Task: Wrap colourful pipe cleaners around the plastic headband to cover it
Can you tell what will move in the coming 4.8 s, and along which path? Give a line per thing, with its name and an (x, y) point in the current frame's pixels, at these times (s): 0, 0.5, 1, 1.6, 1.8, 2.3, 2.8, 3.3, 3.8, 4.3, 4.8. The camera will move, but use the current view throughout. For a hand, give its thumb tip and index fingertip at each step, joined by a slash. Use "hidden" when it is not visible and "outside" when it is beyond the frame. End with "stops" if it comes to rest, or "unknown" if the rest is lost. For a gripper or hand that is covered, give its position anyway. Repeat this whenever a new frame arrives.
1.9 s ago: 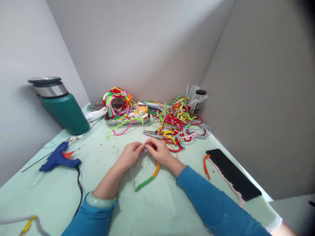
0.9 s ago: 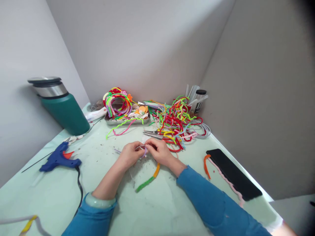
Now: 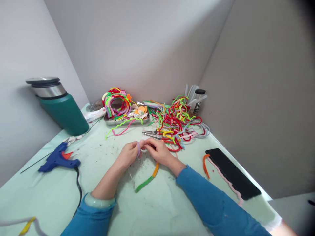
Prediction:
light purple pipe cleaner: (139, 149) (142, 150) (135, 151) (127, 144) (127, 144) (126, 143) (126, 143) (126, 143) (130, 136) (124, 143) (121, 146)
left hand: (144, 141)/(143, 153) (148, 147)/(143, 153) (142, 139)/(142, 147) (144, 144)/(140, 151) (143, 145)/(141, 151) (143, 143)/(140, 151) (144, 143)/(140, 151) (142, 140)/(143, 145) (143, 146)/(147, 142) (144, 146)/(147, 145) (145, 146)/(147, 147)
right hand: (147, 146)/(143, 146) (147, 149)/(145, 148) (146, 148)/(145, 149) (146, 149)/(146, 150) (145, 149)/(146, 151) (146, 150)/(146, 152) (146, 149)/(147, 152) (145, 146)/(146, 150) (146, 146)/(146, 148) (148, 144)/(147, 147) (149, 143)/(147, 145)

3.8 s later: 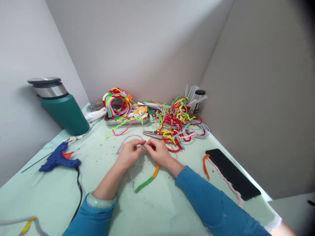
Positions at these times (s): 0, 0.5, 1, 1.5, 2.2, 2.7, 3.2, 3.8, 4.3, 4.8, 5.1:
light purple pipe cleaner: (130, 136) (125, 143) (121, 146) (127, 140) (141, 150) (144, 152) (141, 147) (141, 148) (127, 155) (126, 149) (125, 142)
left hand: (143, 147)/(147, 142) (144, 146)/(147, 145) (146, 146)/(147, 148) (146, 147)/(143, 154) (143, 149)/(144, 150) (148, 150)/(146, 151) (145, 143)/(143, 153) (145, 146)/(141, 146) (145, 144)/(142, 145) (143, 144)/(141, 151) (142, 142)/(140, 150)

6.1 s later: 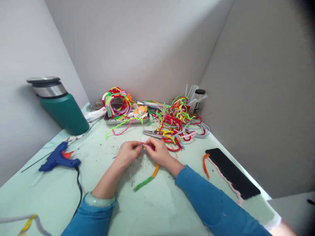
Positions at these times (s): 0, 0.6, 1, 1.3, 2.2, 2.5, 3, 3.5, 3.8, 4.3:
light purple pipe cleaner: (142, 147) (143, 149) (143, 151) (141, 149) (141, 149) (125, 145) (127, 146) (125, 141) stops
left hand: (144, 147)/(145, 146) (143, 147)/(145, 149) (143, 148)/(143, 150) (145, 145)/(143, 147) (145, 147)/(142, 148) (142, 140)/(140, 144) (143, 145)/(143, 147) (143, 144)/(141, 150) (142, 144)/(138, 153) (143, 143)/(139, 153)

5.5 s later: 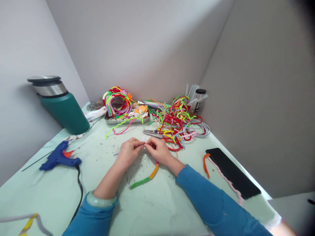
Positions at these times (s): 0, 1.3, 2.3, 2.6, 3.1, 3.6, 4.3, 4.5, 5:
light purple pipe cleaner: (118, 153) (139, 157) (140, 154) (137, 137) (134, 138) (134, 139) (133, 140) (139, 139) (143, 141)
left hand: (143, 146)/(145, 144) (146, 146)/(143, 153) (148, 150)/(145, 151) (146, 144)/(144, 152) (144, 142)/(143, 154) (145, 142)/(142, 156) (144, 142)/(141, 155) (143, 143)/(141, 146) (143, 145)/(147, 143)

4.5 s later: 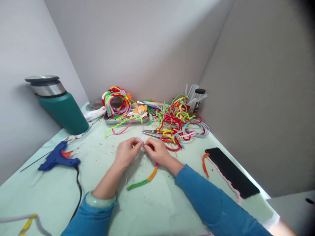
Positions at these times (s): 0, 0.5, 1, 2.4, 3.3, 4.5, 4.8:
light purple pipe cleaner: (138, 139) (143, 141) (143, 144) (142, 158) (134, 135) (137, 134) (138, 134)
left hand: (143, 142)/(141, 146) (142, 145)/(147, 143) (141, 143)/(145, 142) (144, 148)/(144, 148) (146, 144)/(145, 150) (144, 143)/(142, 147) (143, 144)/(142, 147)

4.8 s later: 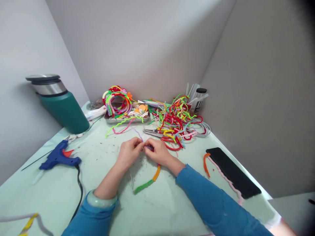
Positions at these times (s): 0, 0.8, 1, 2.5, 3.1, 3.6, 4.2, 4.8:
light purple pipe cleaner: (138, 134) (137, 133) (140, 133) (145, 142) (142, 159) (141, 156) (143, 158) (139, 133)
left hand: (144, 143)/(143, 147) (143, 142)/(141, 145) (143, 143)/(143, 144) (144, 142)/(145, 142) (145, 143)/(146, 147) (147, 144)/(143, 150) (146, 149)/(146, 148) (147, 144)/(145, 150)
right hand: (146, 148)/(146, 149) (145, 147)/(146, 150) (147, 145)/(146, 148) (148, 142)/(148, 143) (148, 143)/(147, 144) (147, 144)/(144, 144) stops

